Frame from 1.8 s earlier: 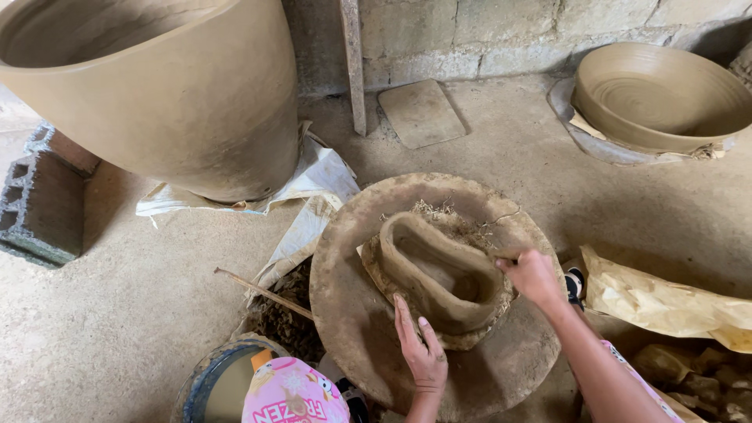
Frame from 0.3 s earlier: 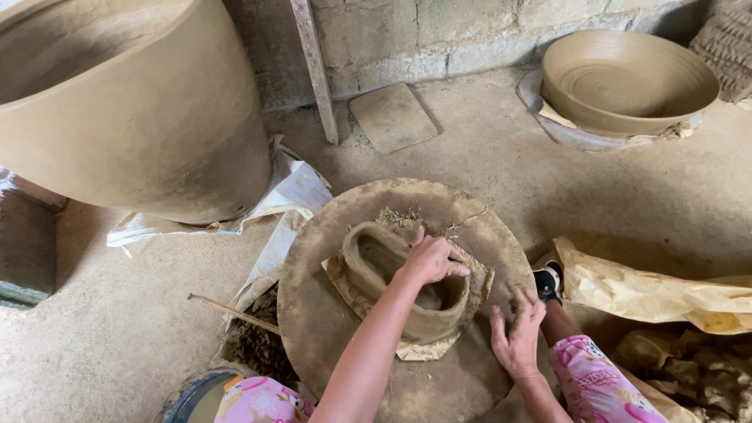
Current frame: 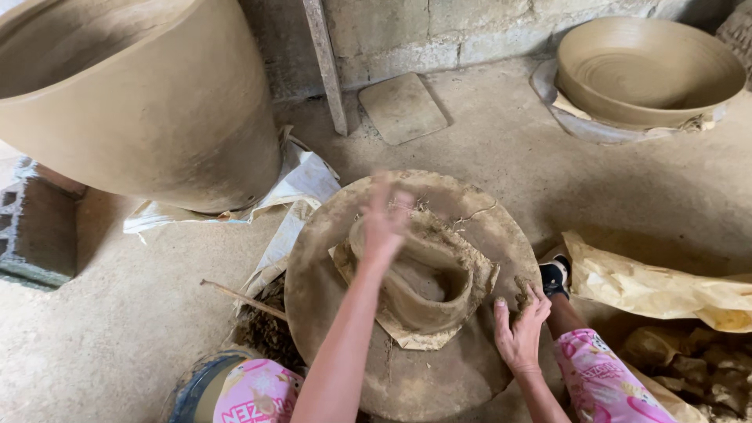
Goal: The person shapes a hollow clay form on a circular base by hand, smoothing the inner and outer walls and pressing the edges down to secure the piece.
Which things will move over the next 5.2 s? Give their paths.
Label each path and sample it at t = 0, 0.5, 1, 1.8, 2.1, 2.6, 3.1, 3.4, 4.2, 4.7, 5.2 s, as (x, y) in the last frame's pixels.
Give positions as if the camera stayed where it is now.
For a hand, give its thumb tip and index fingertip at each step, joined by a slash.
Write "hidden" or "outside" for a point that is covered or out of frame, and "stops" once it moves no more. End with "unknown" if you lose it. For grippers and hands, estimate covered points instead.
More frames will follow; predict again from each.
oval hollow clay form: (417, 270) (408, 271) (406, 264) (399, 268) (404, 269) (406, 261) (411, 259) (411, 260) (408, 268) (407, 270) (413, 262)
left hand: (410, 197)/(384, 177) (331, 298)/(322, 289) (462, 325)/(433, 297) (404, 314)/(394, 289) (418, 302)/(389, 270) (412, 294)/(398, 275) (409, 288)/(403, 259) (406, 288)/(411, 267) (411, 308)/(426, 275) (410, 316)/(426, 292) (416, 318)/(426, 299)
right hand: (498, 304)/(526, 284) (482, 328)/(491, 323) (488, 309)/(496, 302) (480, 322)/(497, 308) (483, 315)/(490, 315) (469, 334)/(478, 321) (473, 339)/(485, 322) (477, 335)/(490, 320) (473, 338)/(487, 319) (484, 337)/(496, 325) (484, 333)/(498, 312)

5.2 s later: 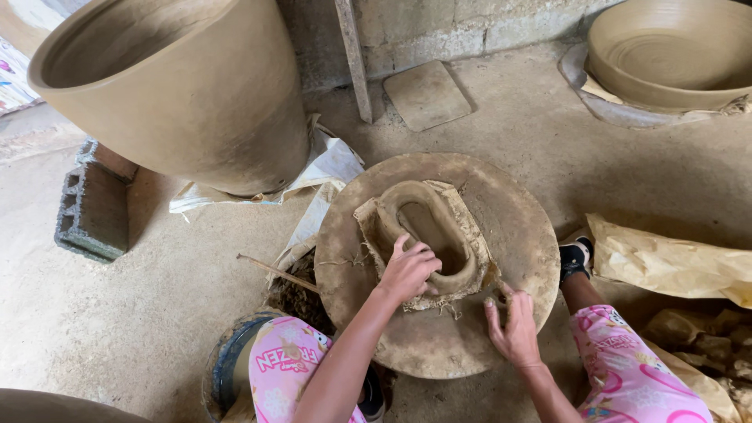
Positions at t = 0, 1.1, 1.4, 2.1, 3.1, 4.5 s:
left hand: (428, 289)/(437, 272) (440, 306)/(428, 281) (438, 304)/(423, 275) (432, 291)/(413, 266) (436, 274)/(421, 245) (437, 290)/(440, 257)
right hand: (491, 303)/(505, 284) (489, 322)/(497, 308) (507, 313)/(519, 299) (491, 304)/(503, 287) (455, 327)/(466, 302) (475, 328)/(488, 303)

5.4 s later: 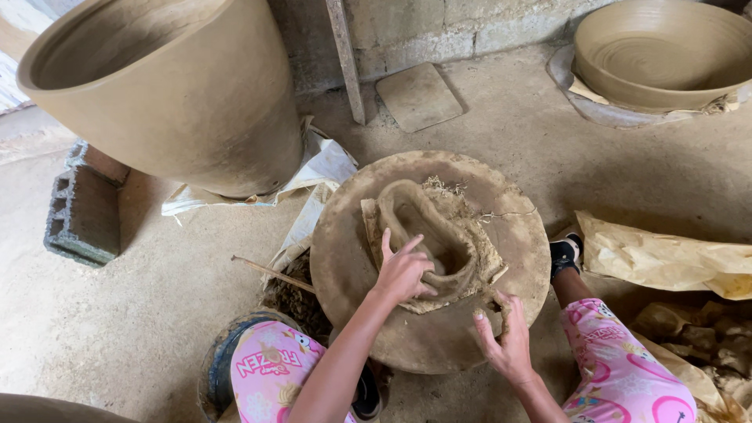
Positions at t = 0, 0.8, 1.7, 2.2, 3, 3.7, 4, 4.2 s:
oval hollow clay form: (427, 240) (425, 239) (421, 240) (418, 241) (415, 235) (408, 233) stops
left hand: (434, 300)/(433, 275) (433, 313)/(427, 280) (443, 294)/(429, 274) (386, 261)/(362, 245) (357, 212)/(366, 224) (332, 253)/(333, 241) stops
right hand: (479, 315)/(493, 293) (481, 320)/(498, 297) (461, 321)/(476, 299) (461, 323)/(468, 305) (373, 260)/(380, 250) (469, 264)/(451, 211) (426, 292)/(392, 243) (450, 276)/(436, 218)

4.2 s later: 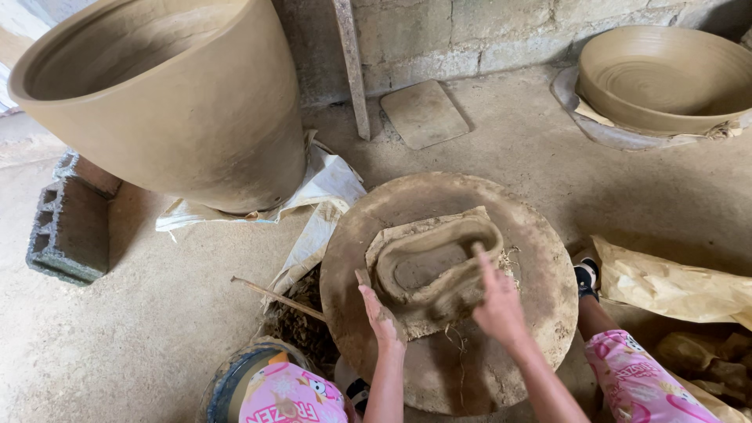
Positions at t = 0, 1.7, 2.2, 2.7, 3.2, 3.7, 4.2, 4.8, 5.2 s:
oval hollow clay form: (438, 264) (431, 270) (456, 268) (439, 261) (444, 273) (438, 273) (439, 272) (441, 270) (443, 268)
round pottery wheel: (449, 294) (420, 281) (462, 295) (446, 290) stops
left hand: (361, 287)/(355, 272) (446, 351)/(424, 327) (393, 321)/(358, 304) (349, 245)/(355, 232) (360, 218)/(373, 218) (385, 210)/(404, 210) (384, 210)/(396, 207) (388, 210)/(407, 204) (385, 221)/(389, 208)
right hand: (489, 312)/(473, 248) outside (734, 307)/(751, 282) (668, 259)/(677, 242) (423, 211)/(416, 202) (418, 218)/(427, 213) (429, 226)/(426, 227) (433, 243)/(417, 234) (445, 233)/(431, 228)

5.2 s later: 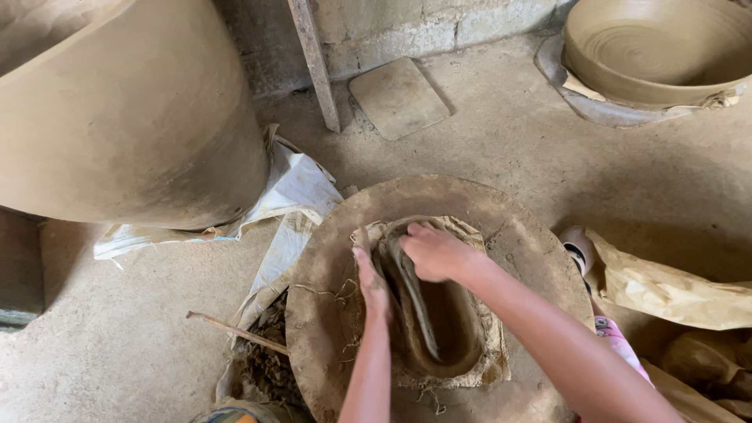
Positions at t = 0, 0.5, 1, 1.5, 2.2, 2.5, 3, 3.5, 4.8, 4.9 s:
left hand: (355, 250)/(359, 228) (360, 254)/(366, 234) (378, 312)/(403, 302) (399, 340)/(388, 317) (399, 351)/(409, 320) (389, 353)/(378, 318) (383, 335)/(382, 303) (400, 351)/(393, 318) (377, 346)/(386, 318) (374, 349)/(376, 317)
right hand: (429, 258)/(413, 251) (435, 310)/(420, 300) (407, 270)/(404, 264) (422, 278)/(411, 262) (452, 365)/(447, 363) (475, 243)/(461, 218) (488, 300)/(468, 283) (472, 338)/(457, 326) (511, 329)/(480, 301) (513, 330)/(483, 297)

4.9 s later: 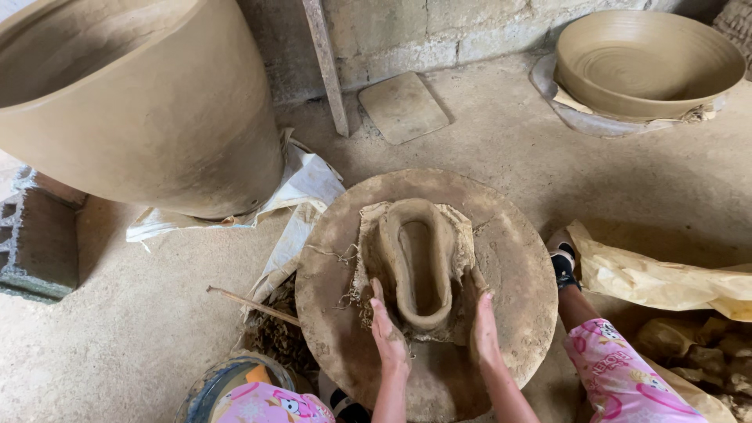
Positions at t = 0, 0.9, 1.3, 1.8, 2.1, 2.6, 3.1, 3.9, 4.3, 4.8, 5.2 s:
left hand: (375, 299)/(378, 279) (378, 277)/(388, 265) (376, 279)/(388, 273) (366, 286)/(367, 270) (382, 283)/(373, 270) (403, 290)/(377, 266) (367, 305)/(354, 284) (341, 310)/(327, 291) (380, 325)/(354, 314) (367, 312)/(342, 295) (325, 312)/(295, 307)
right hand: (490, 289)/(470, 270) (468, 268)/(461, 268) (480, 265)/(462, 258) (489, 265)/(475, 253) (460, 273)/(470, 267) (440, 278)/(452, 267) (465, 266)/(438, 236) (515, 265)/(517, 256) (483, 287)/(492, 271) (426, 312)/(449, 297) (485, 330)/(463, 307)

